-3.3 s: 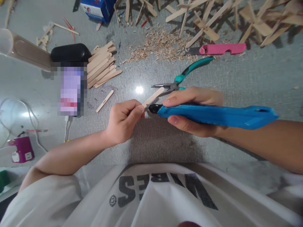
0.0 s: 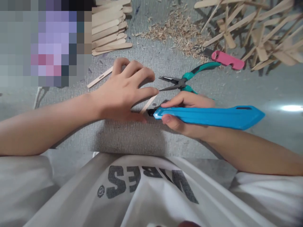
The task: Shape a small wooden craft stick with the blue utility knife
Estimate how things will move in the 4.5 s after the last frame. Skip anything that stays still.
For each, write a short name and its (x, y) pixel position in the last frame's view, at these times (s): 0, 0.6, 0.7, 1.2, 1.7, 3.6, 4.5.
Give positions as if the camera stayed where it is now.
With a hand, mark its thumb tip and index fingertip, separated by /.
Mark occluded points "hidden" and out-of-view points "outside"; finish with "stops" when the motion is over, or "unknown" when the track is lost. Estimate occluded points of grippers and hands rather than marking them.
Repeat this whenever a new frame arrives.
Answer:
blue utility knife: (207, 117) (202, 109) (200, 112) (199, 108) (197, 104) (219, 113) (211, 111)
wooden craft stick: (148, 104) (150, 106) (150, 110) (149, 115) (148, 116) (161, 91) (159, 87)
left hand: (145, 118)/(155, 94) (145, 117)/(157, 97) (145, 120)/(159, 102) (140, 120)/(160, 105) (147, 126)/(159, 107) (150, 98)/(142, 103) (142, 92)/(141, 102)
right hand: (156, 116)/(162, 113) (154, 114)/(160, 111) (152, 117)/(159, 114) (152, 115)/(160, 117) (154, 110)/(161, 115) (177, 112)/(176, 96) (169, 107)/(173, 96)

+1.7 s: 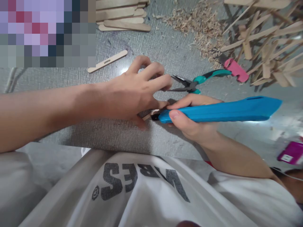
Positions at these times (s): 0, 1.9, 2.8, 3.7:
blue utility knife: (217, 112) (231, 123) (226, 121) (234, 120)
wooden craft stick: (151, 114) (173, 90) (173, 86) (176, 84)
left hand: (149, 125)/(163, 107) (160, 96)/(149, 100) (153, 88)/(148, 99) (158, 89)/(152, 99)
right hand: (165, 111)/(169, 116) (191, 116)/(187, 98) (180, 110)/(190, 98) (186, 110)/(199, 96)

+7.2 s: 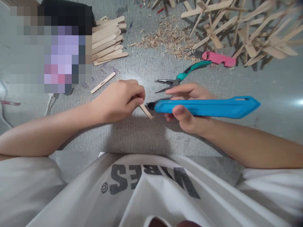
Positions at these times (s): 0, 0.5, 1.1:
blue utility knife: (205, 108) (182, 87) (168, 108)
left hand: (140, 99)/(140, 104) (136, 97)/(138, 97) (136, 97)/(138, 98)
right hand: (172, 108)/(166, 92) (164, 104)/(179, 75) (155, 112)/(159, 110)

